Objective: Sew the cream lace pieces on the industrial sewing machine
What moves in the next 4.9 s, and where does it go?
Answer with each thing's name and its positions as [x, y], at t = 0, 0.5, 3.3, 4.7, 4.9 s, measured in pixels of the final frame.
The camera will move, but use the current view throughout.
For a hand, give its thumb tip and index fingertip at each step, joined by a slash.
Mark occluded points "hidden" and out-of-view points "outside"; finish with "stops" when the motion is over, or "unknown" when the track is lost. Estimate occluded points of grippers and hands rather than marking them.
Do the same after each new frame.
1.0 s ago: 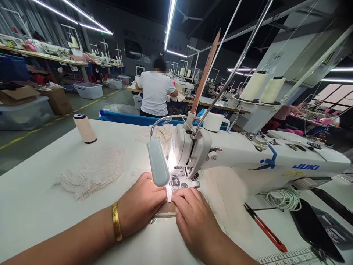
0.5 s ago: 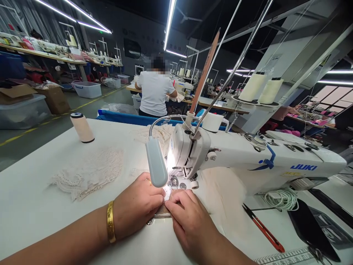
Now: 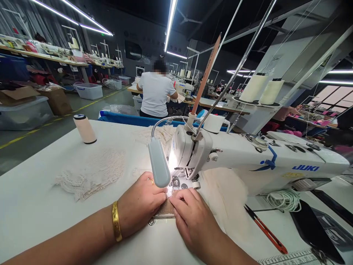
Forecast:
cream lace piece: [168, 191] [166, 188] [154, 174] stops
left hand: [171, 195]/[169, 209] [173, 193]/[175, 203] unknown
right hand: [189, 210]/[176, 207] [189, 205]/[177, 204] [187, 204]/[180, 204] [181, 208]/[186, 210] [181, 208]/[186, 209]

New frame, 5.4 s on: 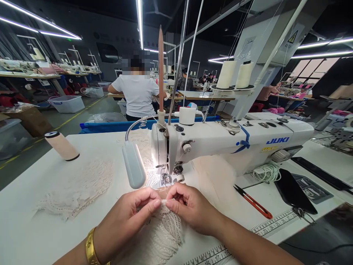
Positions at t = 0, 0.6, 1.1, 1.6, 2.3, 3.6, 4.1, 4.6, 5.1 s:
cream lace piece: [161, 232] [160, 233] [124, 250] [144, 220] [145, 221] [155, 208] [155, 207] [159, 199] [158, 197]
left hand: [172, 201]/[164, 215] [171, 200]/[161, 218] [164, 206]/[149, 214] unknown
right hand: [172, 206]/[178, 206] [172, 206]/[177, 205] [167, 234]/[176, 240] [182, 206]/[172, 210] [186, 210]/[174, 216] [186, 204]/[170, 203] [187, 205]/[172, 206] [184, 203]/[175, 208] [184, 202]/[175, 206]

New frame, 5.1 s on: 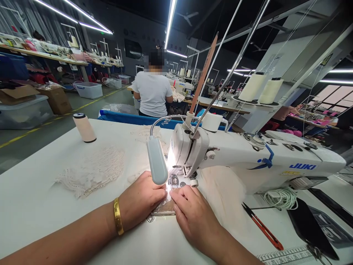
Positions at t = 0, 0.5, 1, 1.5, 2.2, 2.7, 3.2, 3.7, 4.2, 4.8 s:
cream lace piece: [167, 193] [167, 192] [166, 189] [165, 184] [150, 183] [146, 177] stops
cream lace piece: hidden hidden hidden hidden hidden [88, 180] [89, 178] [76, 178] [161, 236] [164, 229]
left hand: [171, 191]/[169, 204] [171, 195]/[172, 206] [174, 189]/[174, 198] [172, 183]/[174, 189] [152, 185]/[152, 181] [81, 169]/[83, 170] [91, 164]/[84, 166] [96, 158]/[93, 165] [154, 217]/[153, 226] [162, 217]/[159, 219]
right hand: [189, 204]/[180, 206] [190, 204]/[178, 208] [189, 200]/[178, 199] [191, 196]/[181, 192] [191, 201]/[186, 194] unknown

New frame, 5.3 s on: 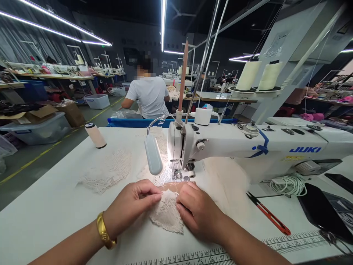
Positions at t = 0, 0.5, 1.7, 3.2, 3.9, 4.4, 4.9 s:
cream lace piece: [167, 212] [169, 221] [170, 216] [162, 207] [164, 206] [165, 202] [167, 198]
left hand: [169, 194]/[168, 202] [181, 197]/[175, 206] [183, 190]/[176, 201] [171, 183]/[171, 186] [173, 190]/[171, 196] [175, 188]/[179, 187] [175, 185]/[181, 181]
right hand: [188, 204]/[190, 214] [183, 215]/[182, 203] [184, 196]/[192, 199] [194, 204]/[182, 207] [193, 203]/[178, 203] [193, 204]/[179, 200] [193, 200]/[181, 198]

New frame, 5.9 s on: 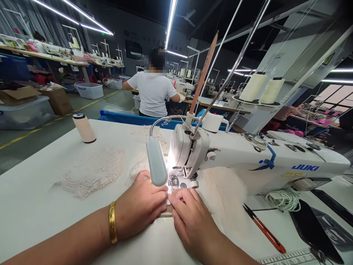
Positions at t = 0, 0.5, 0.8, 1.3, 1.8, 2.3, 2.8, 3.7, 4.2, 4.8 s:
cream lace piece: [167, 199] [167, 194] [168, 195] [166, 191] [165, 188] [163, 186] [141, 168] [147, 176] stops
cream lace piece: hidden hidden hidden hidden hidden hidden hidden [87, 183] [81, 184] [165, 235]
left hand: [169, 197]/[170, 204] [170, 194]/[168, 206] [169, 196]/[165, 212] [171, 191]/[171, 204] [173, 190]/[175, 199] [172, 191]/[174, 199] [171, 189]/[174, 195] [91, 170]/[99, 167] [82, 174]/[83, 178] [182, 200]/[170, 214]
right hand: [187, 209]/[176, 208] [187, 211]/[175, 212] [187, 210]/[174, 211] [186, 208]/[175, 205] [185, 205]/[175, 199] [185, 204]/[176, 201] [193, 194]/[185, 186] unknown

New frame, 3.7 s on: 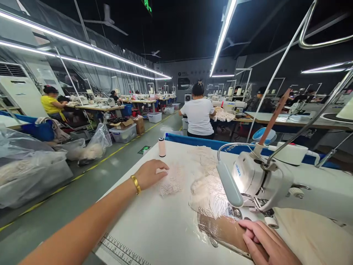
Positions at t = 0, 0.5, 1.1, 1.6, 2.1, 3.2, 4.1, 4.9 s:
cream lace piece: [172, 181] [170, 181] [239, 251] [241, 252] [241, 251] [220, 248] [218, 228] [227, 234]
left hand: [175, 173]/[177, 171] [171, 174]/[170, 177] [255, 224]/[240, 234] [257, 232]/[243, 235] [256, 230]/[243, 234] [252, 242]/[234, 243] [238, 196]/[229, 198] [240, 223]/[232, 227]

